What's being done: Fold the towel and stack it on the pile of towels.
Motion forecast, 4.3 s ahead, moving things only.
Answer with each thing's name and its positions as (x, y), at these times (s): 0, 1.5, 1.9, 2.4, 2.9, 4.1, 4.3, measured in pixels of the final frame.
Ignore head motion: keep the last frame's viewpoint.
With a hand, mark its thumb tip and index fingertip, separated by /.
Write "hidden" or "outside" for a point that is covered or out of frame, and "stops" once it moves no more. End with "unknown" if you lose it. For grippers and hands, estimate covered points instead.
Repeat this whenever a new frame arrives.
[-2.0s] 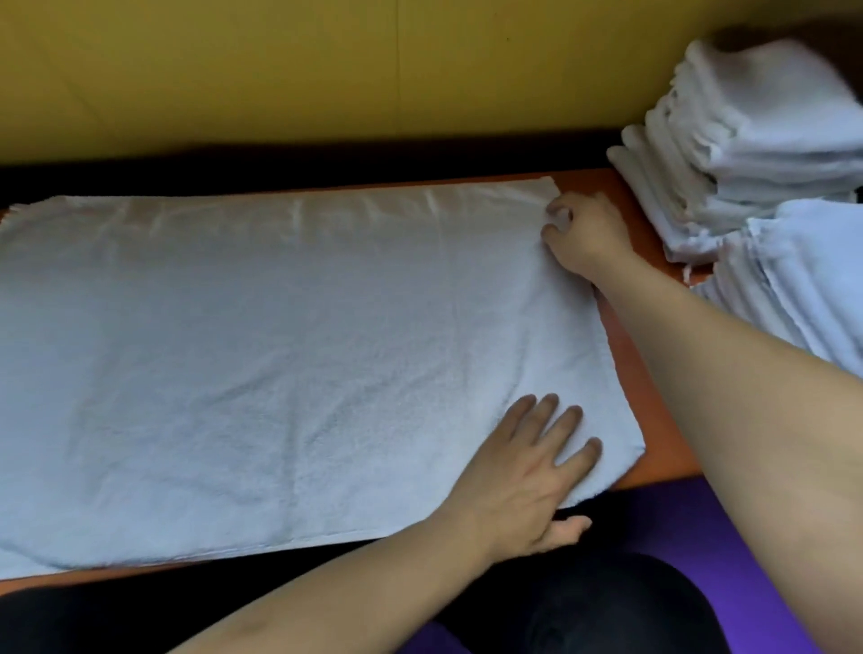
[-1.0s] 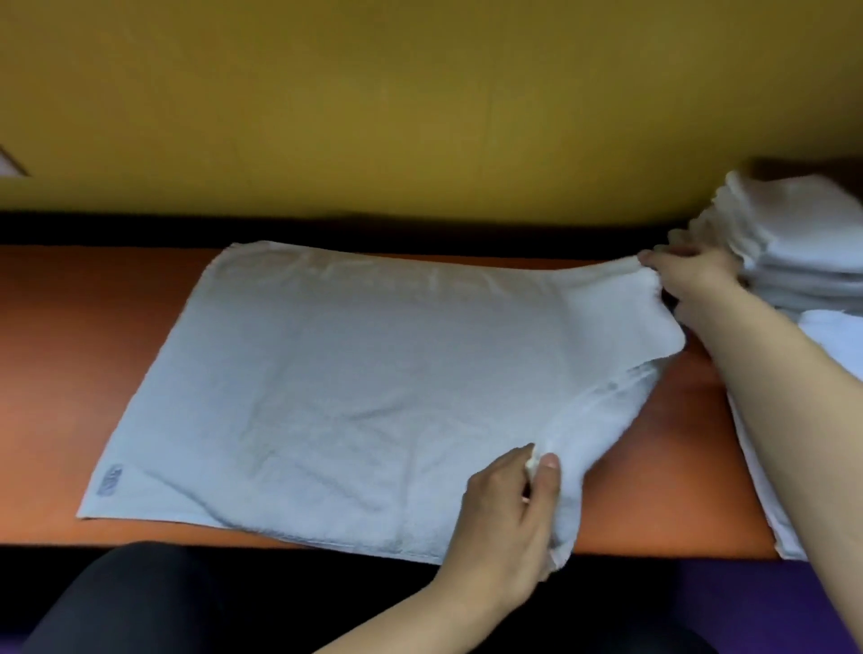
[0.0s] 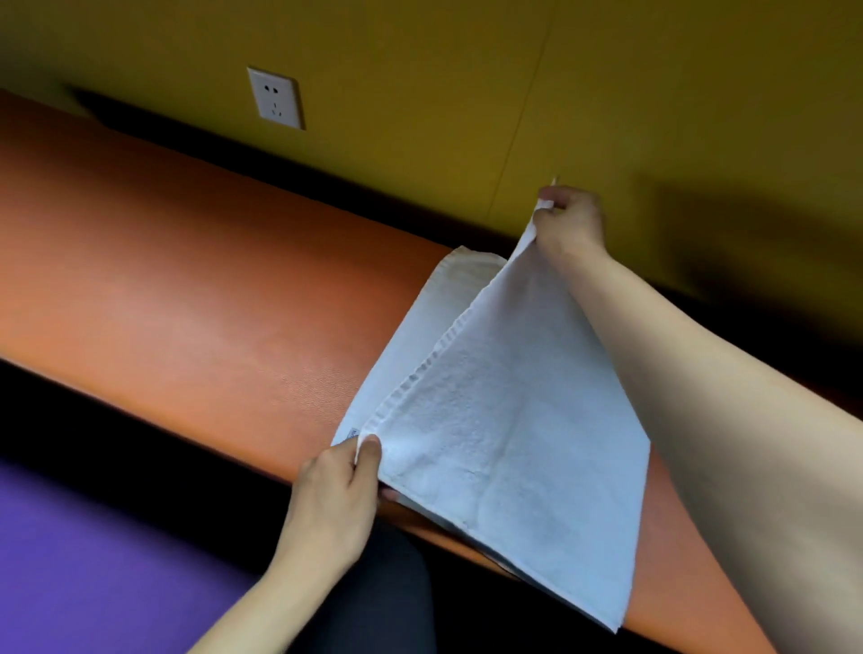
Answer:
white towel with a faint stain: (506, 425) (558, 497) (592, 578) (575, 494) (541, 455) (488, 413) (477, 422)
left hand: (368, 431)/(379, 481) (364, 539)/(388, 495) outside/(407, 638) (442, 400)/(430, 426) (453, 342)/(441, 366) (444, 435)/(437, 407) (388, 415)/(405, 401)
right hand: (549, 204)/(538, 192) outside/(759, 650) outside (790, 488)/(767, 506) (692, 411)/(682, 420) (502, 399)/(493, 391) (414, 437)/(431, 414)

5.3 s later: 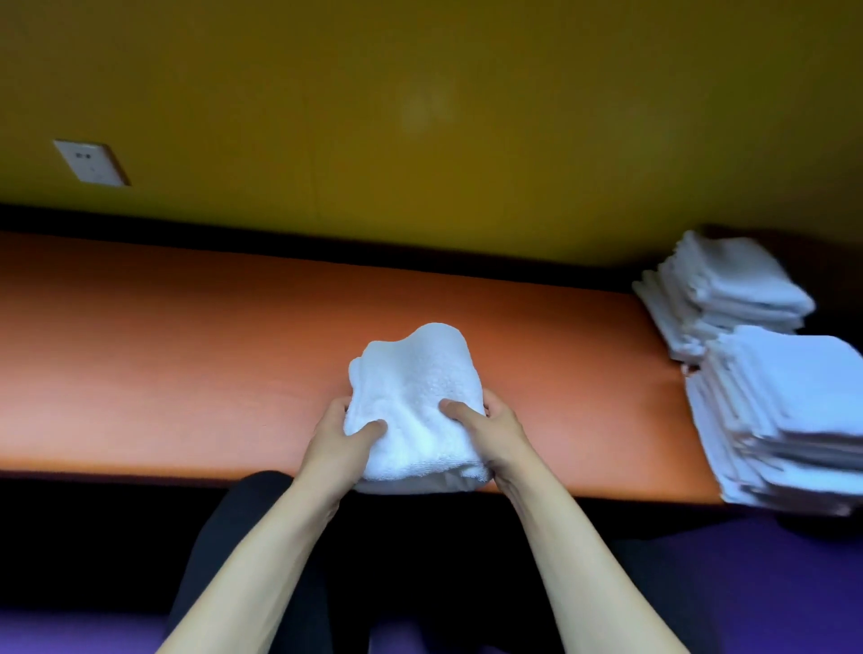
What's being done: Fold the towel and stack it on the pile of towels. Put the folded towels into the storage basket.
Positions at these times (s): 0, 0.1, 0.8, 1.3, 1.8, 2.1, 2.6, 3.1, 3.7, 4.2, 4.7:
white towel with a faint stain: (415, 407) (449, 408) (627, 369) (729, 249) (733, 265) stops
stack of folded frayed white towels: (789, 394) (789, 394) (789, 394) (789, 394) (789, 394) (789, 394) (811, 384) (758, 424) (826, 377) outside outside
left hand: (381, 422)/(372, 406) (421, 429)/(408, 404) (619, 396)/(601, 337) (739, 249)/(708, 203) (740, 281)/(721, 268) (769, 333)/(706, 306) (796, 382)/(771, 393) (805, 401)/(753, 426) (817, 366)/(767, 377) outside outside
right hand: (441, 407)/(448, 399) (476, 411)/(483, 401) (691, 372)/(695, 344) (780, 238)/(798, 223) (783, 277)/(784, 259) (852, 336)/outside (850, 369)/(827, 399) (823, 406)/(815, 417) (853, 382)/(843, 386) outside outside

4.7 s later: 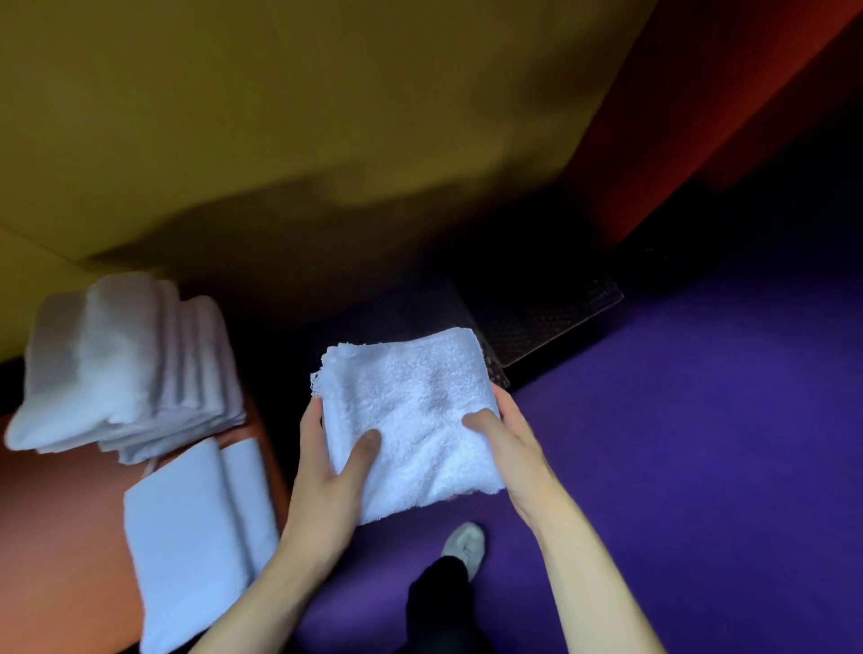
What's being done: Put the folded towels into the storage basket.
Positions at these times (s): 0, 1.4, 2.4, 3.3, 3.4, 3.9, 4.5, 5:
stack of folded frayed white towels: (409, 421) (539, 291) stops
pair of folded white towels: (196, 539) (196, 539) (196, 539) (196, 539) (196, 539) (196, 539) (259, 510) (375, 416)
left hand: (373, 431)/(342, 384) (532, 300)/(514, 290) (537, 281)/(520, 265) (374, 434)/(349, 430) (336, 469)/(312, 464) (157, 558)/(145, 580) (238, 520)/(216, 524) (375, 429)/(345, 415)
right hand: (464, 417)/(468, 380) (558, 278)/(556, 271) (546, 271)/(539, 248) (391, 392)/(363, 361) (359, 427)/(328, 396) (248, 501)/(255, 475) (253, 521)/(266, 471) (385, 411)/(383, 380)

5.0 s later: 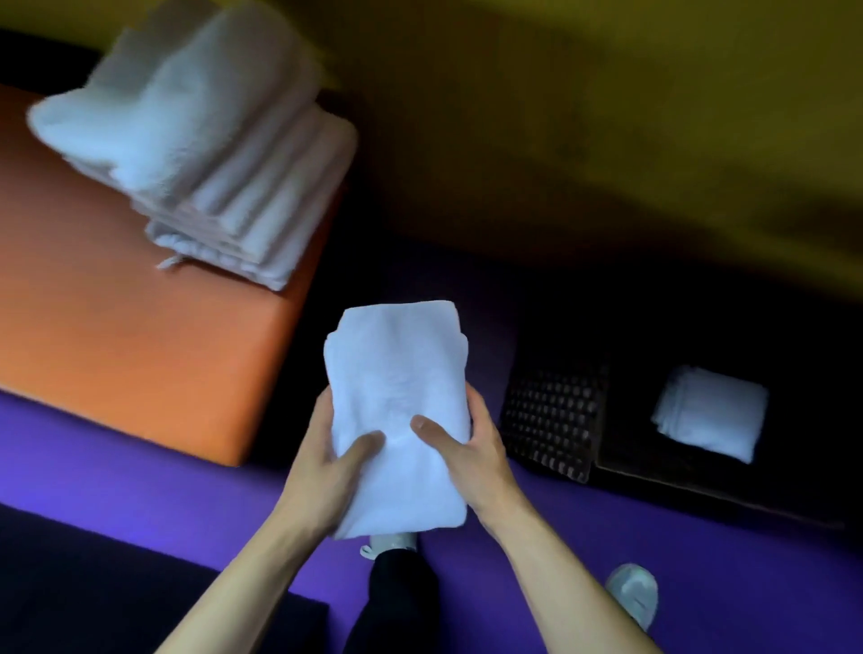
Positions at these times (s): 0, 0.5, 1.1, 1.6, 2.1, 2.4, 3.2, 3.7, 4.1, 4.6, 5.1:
white towel with a faint stain: (175, 101) (175, 101) (175, 101) (175, 101) (175, 101) (175, 101) (175, 101) (198, 135) (148, 259) (125, 259) (169, 260)
pair of folded white towels: (398, 415) (691, 449) (729, 414) (730, 415) (736, 418) stops
stack of folded off-white towels: (256, 216) (256, 216) (256, 216) (256, 216) (256, 216) (256, 216) (256, 216) (285, 251) (289, 268) (223, 278) (223, 278)
left hand: (380, 437)/(366, 384) (713, 462)/(698, 415) (745, 430)/(717, 395) (727, 431)/(729, 393) (764, 440)/(754, 395) (690, 452)/(675, 395) (139, 187)/(131, 134) (161, 147)/(142, 138) (92, 247)/(113, 267) (48, 265)/(81, 276) outside/(146, 237)
right hand: (412, 422)/(444, 378) (729, 458)/(742, 427) (769, 423)/(801, 409) (752, 439)/(770, 409) (781, 434)/(802, 387) (735, 443)/(755, 378) (255, 260)/(276, 197) (155, 122)/(272, 146) (115, 237)/(226, 245) (98, 241)/(161, 215) (223, 266)/(204, 263)

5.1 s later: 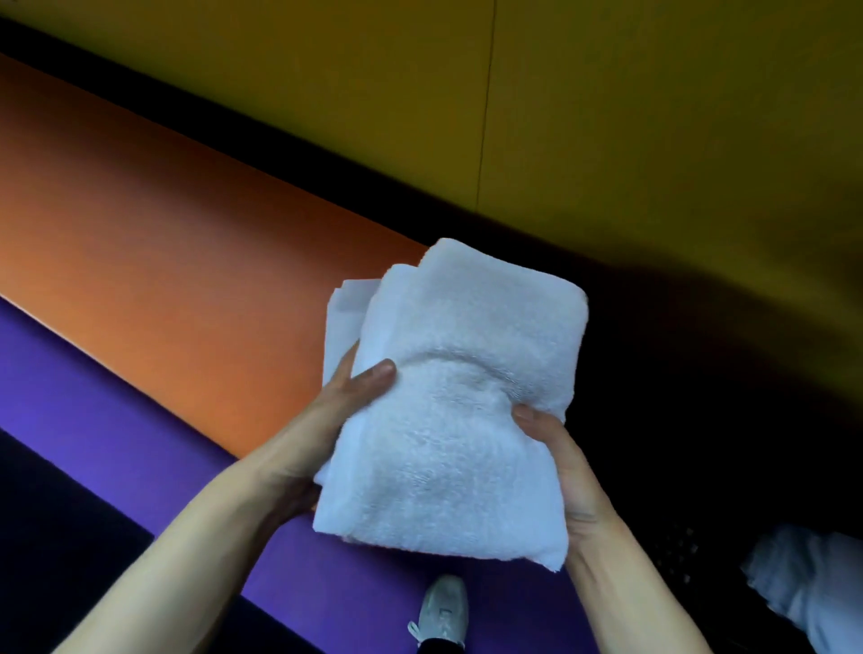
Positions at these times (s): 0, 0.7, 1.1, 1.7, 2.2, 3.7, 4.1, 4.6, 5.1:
white towel with a faint stain: (458, 405) (785, 590) outside (785, 560) (717, 547) (735, 562) stops
stack of folded off-white towels: (348, 337) (348, 337) (348, 337) (348, 337) (348, 337) (348, 337) (348, 337) (409, 367) (562, 495)
left hand: (407, 382)/(413, 362) (807, 599)/(774, 480) outside (793, 571)/(791, 522) (701, 549)/(716, 513) (429, 497)/(417, 452) (354, 383)/(340, 345) (378, 392)/(359, 344) (563, 525)/(550, 461)
right hand: (502, 420)/(490, 416) (849, 601)/(849, 537) outside (809, 572)/(831, 541) (731, 553)/(763, 526) (506, 495)/(515, 435) (416, 387)/(427, 344) (420, 397)/(452, 329) (612, 536)/(659, 463)

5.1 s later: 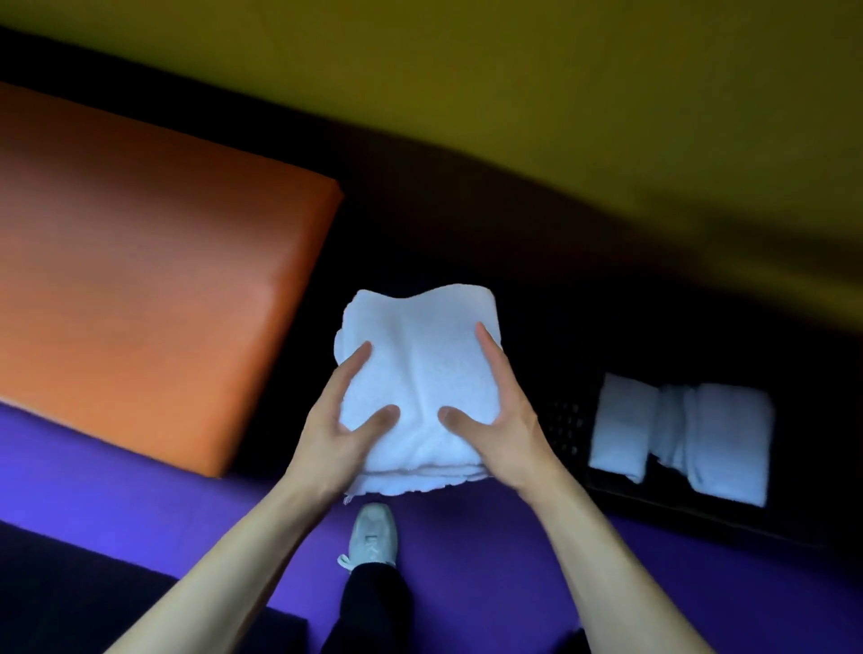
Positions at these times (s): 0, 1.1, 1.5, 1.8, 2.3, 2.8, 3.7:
stack of folded off-white towels: (418, 388) (634, 415) (631, 409) (643, 413) (643, 413) hidden hidden
brown woven basket lid: (566, 425) (566, 425) (566, 425) (585, 384) (624, 385) (693, 429) (726, 439)
left hand: (394, 409)/(375, 348) (627, 438)/(636, 392) (601, 443)/(611, 407) (587, 421)/(567, 377) (598, 427)/(599, 395) (617, 499)/(678, 460) (605, 452)/(604, 413)
right hand: (444, 409)/(481, 325) (648, 434)/(682, 402) (634, 438)/(650, 405) (641, 458)/(641, 438) (654, 451)/(647, 444) (802, 432)/(807, 425) (831, 514)/(827, 510)

